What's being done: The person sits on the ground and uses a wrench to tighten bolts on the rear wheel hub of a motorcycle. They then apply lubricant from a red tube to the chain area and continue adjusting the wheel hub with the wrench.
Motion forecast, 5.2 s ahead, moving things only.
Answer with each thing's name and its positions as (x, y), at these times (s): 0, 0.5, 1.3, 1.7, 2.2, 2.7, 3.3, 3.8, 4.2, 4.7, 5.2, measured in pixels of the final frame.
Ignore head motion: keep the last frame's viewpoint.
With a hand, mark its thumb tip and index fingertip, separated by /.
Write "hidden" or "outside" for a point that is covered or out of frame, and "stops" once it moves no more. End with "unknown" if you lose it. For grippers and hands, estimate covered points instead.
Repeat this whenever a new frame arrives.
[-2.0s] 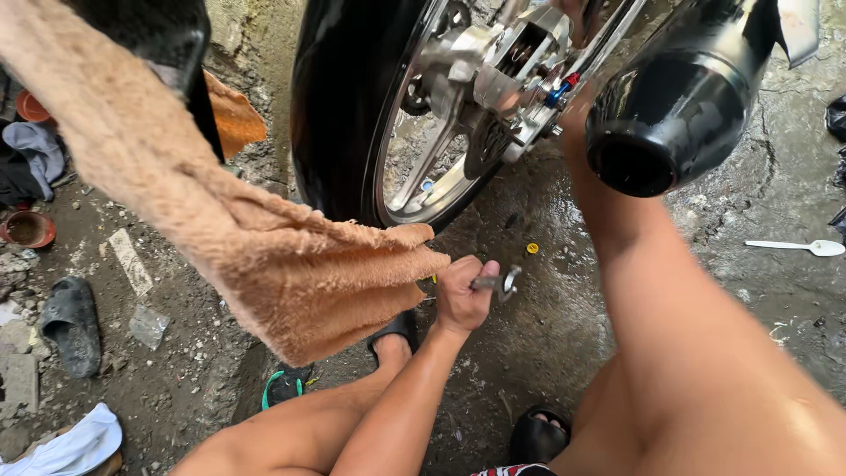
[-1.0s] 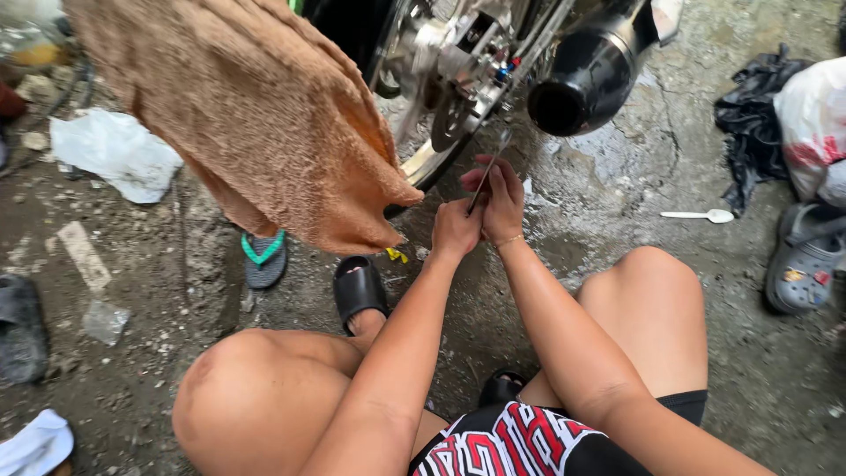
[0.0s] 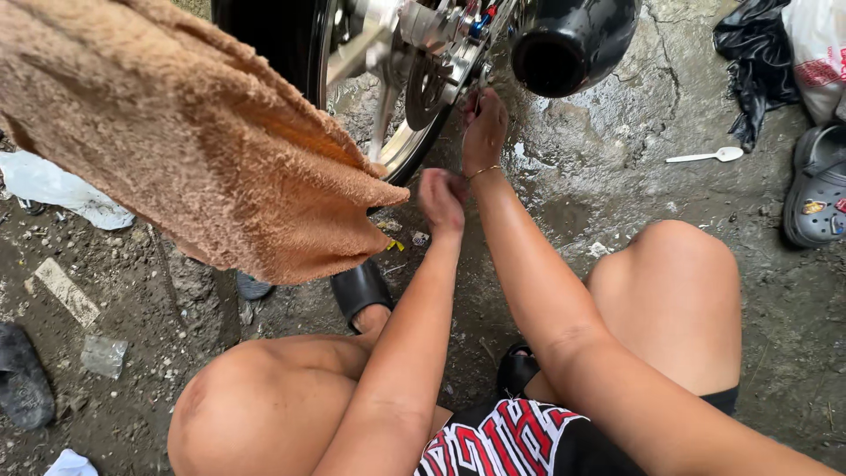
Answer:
silver open-end wrench: (476, 112) (471, 117) (475, 103) (463, 127) (452, 129) (451, 127) (440, 132) (469, 154) (455, 148) (436, 133) (463, 92)
motorcycle rear wheel with black tire: (390, 37) (390, 37) (390, 37) (390, 37) (390, 37) (390, 37) (390, 37) (402, 31) (398, 14) (368, 15) outside
left hand: (442, 167)/(451, 174) (459, 161)/(468, 147) (462, 159)/(467, 156) (448, 159)/(454, 177) (438, 154)/(442, 183) (438, 156)/(438, 179) (434, 155)/(432, 184) (433, 184)/(436, 181) (420, 184)/(423, 194) (411, 182)/(417, 173) (421, 170)/(419, 146)
right hand: (488, 93)/(472, 110) (480, 86)/(472, 101) (445, 87)/(466, 110) (447, 83)/(462, 111) (439, 84)/(460, 118) (437, 90)/(456, 136) (450, 98)/(449, 129) (387, 155)/(396, 141) (441, 85)/(443, 80) outside (399, 134)/(396, 133)

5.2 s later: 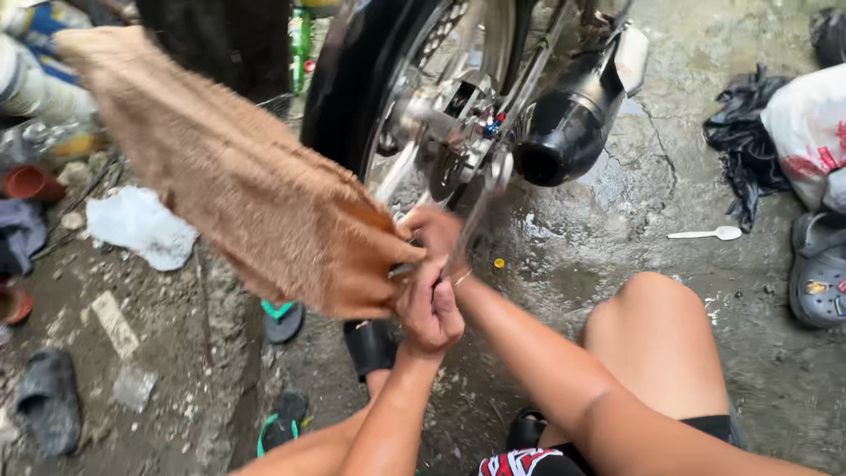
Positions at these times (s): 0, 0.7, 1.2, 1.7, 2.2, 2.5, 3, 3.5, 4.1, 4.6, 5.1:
silver open-end wrench: (476, 218) (471, 258) (485, 237) (481, 223) (482, 218) (481, 221) (481, 221) (476, 226) (473, 228) stops
motorcycle rear wheel with black tire: (420, 116) (417, 180) stops
left hand: (440, 281)/(439, 259) (457, 304)/(459, 296) (479, 280)/(477, 277) (480, 256)/(474, 252) (469, 256)/(469, 259) (471, 252)/(469, 255) (464, 247)/(475, 253) (461, 241)/(469, 269) (461, 249)/(459, 274) (459, 251)/(456, 274) (458, 251)/(459, 264)
right hand: (424, 229)/(421, 227) (504, 246)/(483, 253) (490, 227)/(483, 228) (493, 211)/(487, 213) (460, 201)/(481, 216) (462, 202)/(479, 214) (464, 200)/(483, 215) (459, 200)/(479, 218) (458, 197)/(475, 223) (457, 198)/(470, 232) (456, 195)/(468, 236)

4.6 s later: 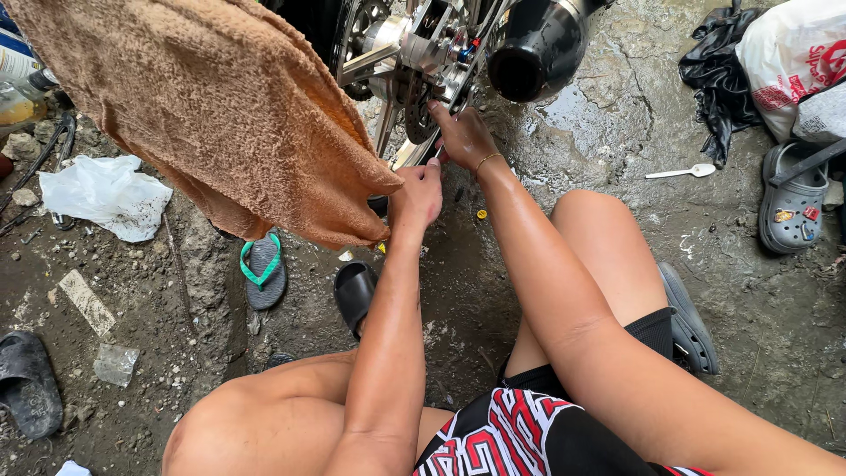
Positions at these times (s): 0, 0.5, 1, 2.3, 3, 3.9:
silver open-end wrench: (446, 138) (442, 135) (451, 162) (476, 211) (447, 170) (457, 155)
motorcycle rear wheel with black tire: (394, 50) (394, 50) (394, 50) (382, 4) (369, 50) (369, 50)
left hand: (434, 159)/(432, 186) (433, 159)/(435, 177) (439, 185)/(427, 200) (472, 155)/(454, 182) (447, 176)/(446, 198) (455, 185)/(456, 191)
right hand: (429, 102)/(444, 145) (428, 101)/(443, 148) (462, 145)/(455, 149) (447, 75)/(452, 76) (466, 174)/(453, 177) (465, 144)/(456, 143)

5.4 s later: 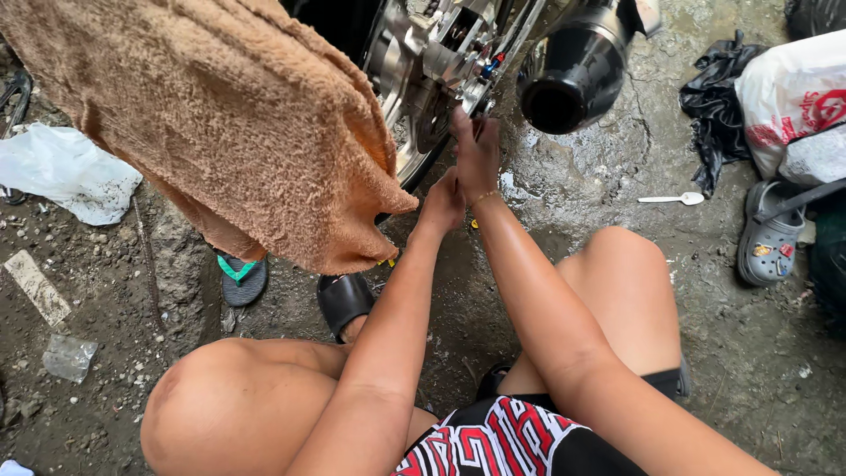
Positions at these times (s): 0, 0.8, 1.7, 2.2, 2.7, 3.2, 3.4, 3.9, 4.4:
silver open-end wrench: (471, 139) (479, 132) (473, 138) (473, 142) (469, 142) (465, 169) (432, 225) (459, 225) (482, 225)
motorcycle rear wheel with black tire: (416, 56) (416, 56) (416, 56) (416, 56) (416, 56) (416, 56) (416, 56) (419, 33) (396, 90)
left hand: (463, 175)/(463, 176) (484, 177)/(479, 163) (472, 179)/(470, 179) (473, 186)/(464, 181) (469, 191)/(458, 187) (462, 198)/(449, 211) (447, 219)/(443, 227) (460, 236)/(454, 244) (479, 244)/(471, 260)
right hand: (465, 114)/(468, 133) (456, 109)/(475, 135) (454, 107)/(470, 132) (457, 106)/(459, 128) (454, 106)/(466, 129) (528, 148)/(503, 157) (440, 175)/(447, 171) (403, 166)/(409, 160) (511, 114)/(524, 101)

